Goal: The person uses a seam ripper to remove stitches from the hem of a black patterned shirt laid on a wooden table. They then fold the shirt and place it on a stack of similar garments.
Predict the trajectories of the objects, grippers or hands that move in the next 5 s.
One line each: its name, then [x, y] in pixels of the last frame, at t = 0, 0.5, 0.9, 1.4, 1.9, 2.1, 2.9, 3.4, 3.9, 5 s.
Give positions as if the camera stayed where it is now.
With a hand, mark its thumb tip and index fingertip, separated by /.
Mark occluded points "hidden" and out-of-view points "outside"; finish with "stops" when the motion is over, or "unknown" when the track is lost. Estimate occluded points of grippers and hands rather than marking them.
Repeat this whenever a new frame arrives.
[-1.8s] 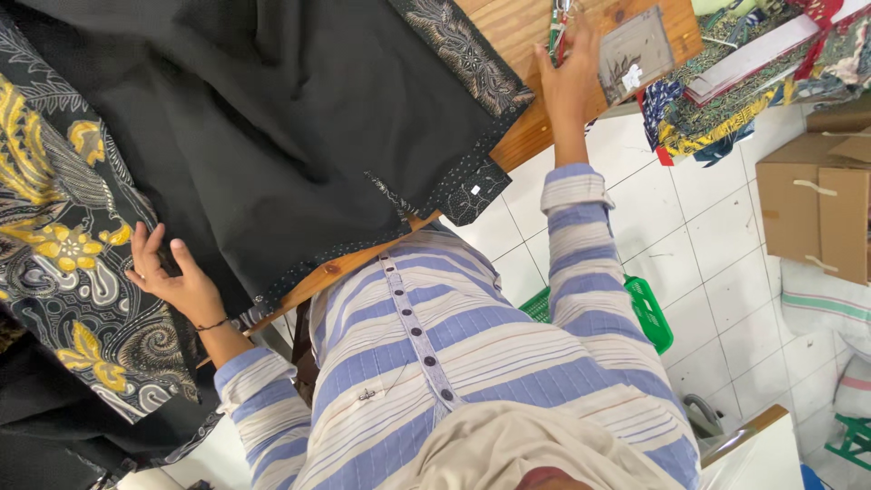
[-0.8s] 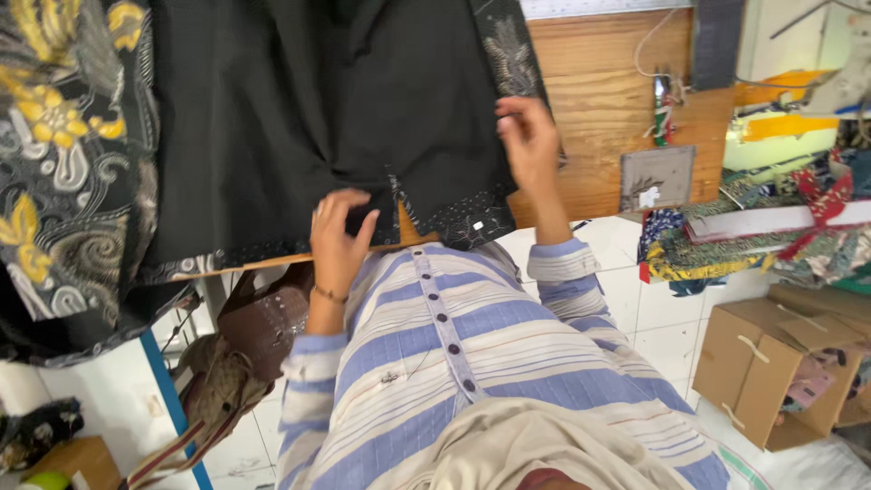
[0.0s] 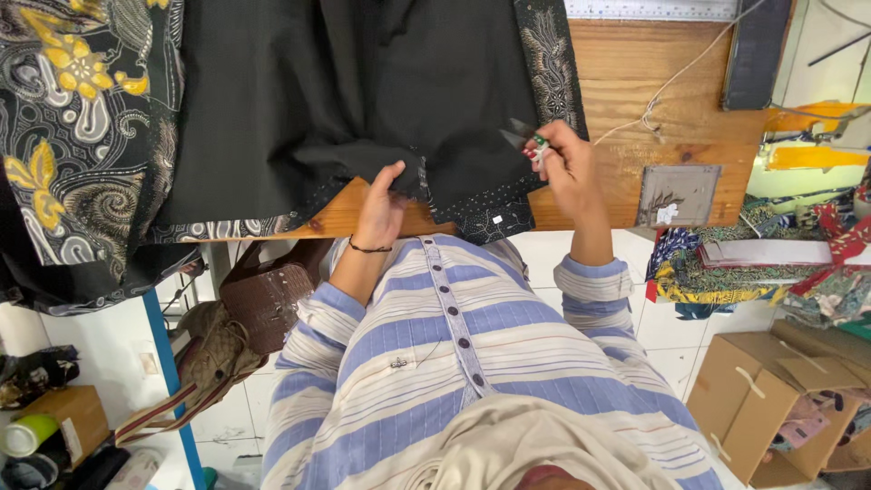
black and yellow batik shirt: [293, 88] [265, 92] [263, 92] [258, 93] [258, 94] [259, 91] [258, 88] stops
red and green thread snips: [531, 143] [450, 150] [437, 150] [445, 147] [451, 158] [445, 160] [442, 155] [442, 148] [426, 148] [427, 143]
left hand: [395, 168]/[400, 160] [390, 184]/[396, 166] [398, 181]/[403, 170] [395, 183]/[409, 178] [396, 188]/[416, 180] [396, 188]/[419, 181] [398, 190]/[414, 189] [398, 190]/[411, 189] [399, 188]/[422, 186] [399, 188]/[412, 178]
right hand: [547, 147]/[534, 146] [431, 153]/[453, 151] [421, 149]/[417, 138] [431, 146]/[436, 143] [448, 170]/[459, 143] [443, 172]/[452, 147] [438, 161]/[451, 146] [437, 150]/[453, 140] [423, 151]/[442, 138] [417, 149]/[438, 144]

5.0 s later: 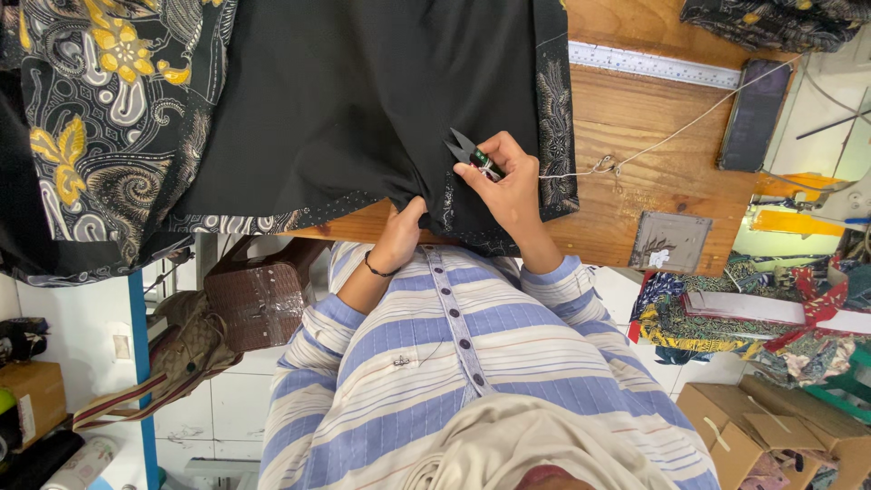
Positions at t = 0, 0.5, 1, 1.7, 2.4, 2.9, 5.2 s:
black and yellow batik shirt: [308, 84] [309, 85] [311, 85] [306, 83] [329, 65] [404, 53] outside
red and green thread snips: [476, 157] [480, 155] [472, 159] [483, 182] [701, 7] stops
left hand: [424, 200]/[437, 192] [425, 200]/[441, 197] [424, 201]/[432, 196] [424, 203]/[438, 196] [433, 169]/[439, 172] [317, 208]/[304, 199] outside
right hand: [458, 163]/[477, 161] [464, 162]/[481, 165] [458, 164]/[480, 161] [468, 191]/[486, 179] [454, 257]/[432, 224] [647, 109]/[642, 89] unknown

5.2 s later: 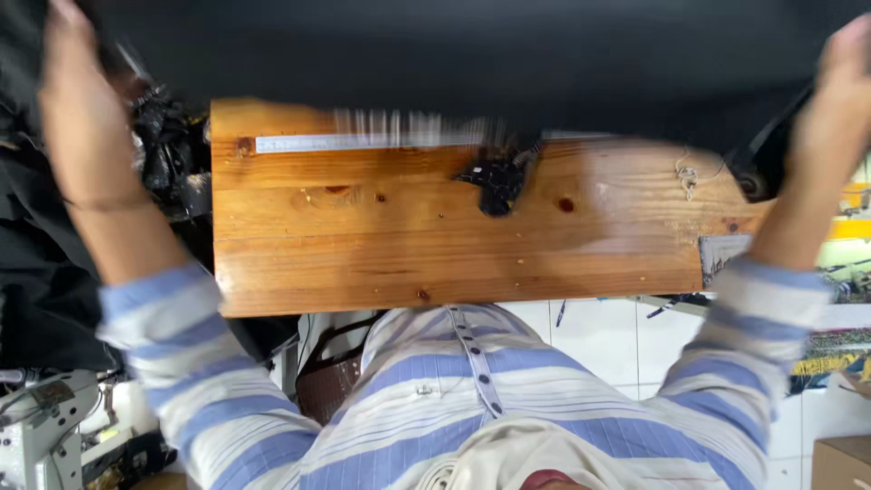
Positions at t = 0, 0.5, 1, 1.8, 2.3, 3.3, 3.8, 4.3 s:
black and yellow batik shirt: [456, 54] [443, 194] [424, 169] [444, 123] [425, 208] [442, 199] [434, 181] [430, 108]
left hand: [63, 14]/[93, 15] [273, 251]/[280, 258] [220, 255]/[245, 235] [390, 186]/[374, 144] [331, 261]/[333, 253] [330, 25]/[301, 7] [357, 35]/[353, 35] [389, 90]/[388, 51]

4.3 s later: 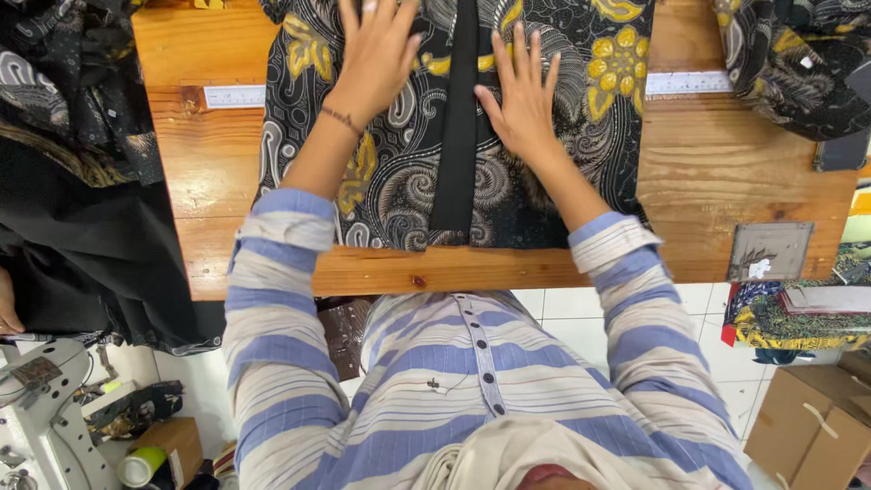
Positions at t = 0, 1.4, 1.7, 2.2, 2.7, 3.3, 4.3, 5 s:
black and yellow batik shirt: [456, 75] [497, 141] [511, 142] [517, 167] [519, 171] [530, 172] [518, 139] [491, 92]
left hand: [409, 52]/[409, 2] [343, 201]/[349, 207] [357, 208]/[359, 212] [372, 278]/[357, 267] [377, 280]/[362, 277] [376, 281]/[373, 276] [390, 304]/[394, 292] outside
right hand: [480, 78]/[501, 23] [495, 205]/[502, 175] [515, 206]/[525, 173] [524, 226]/[535, 195] [498, 251]/[514, 222] [402, 268]/[402, 263] [511, 262]/[524, 234] outside

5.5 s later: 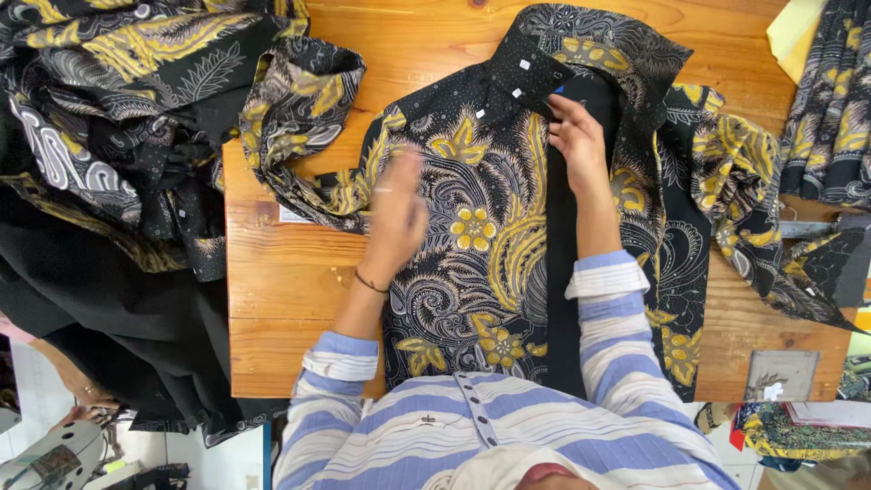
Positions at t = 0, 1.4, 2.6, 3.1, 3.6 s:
black and yellow batik shirt: [531, 231] [518, 222] [522, 221] [514, 227] [528, 234]
left hand: [410, 196]/[389, 149] [390, 243]/[377, 229] [394, 224]/[381, 201] [422, 199]/[413, 177] [479, 322]/[487, 283]
right hand: [559, 120]/[555, 94] [538, 189]/[540, 192] [543, 205]/[554, 194] [510, 206]/[519, 177] [646, 308]/[667, 304]

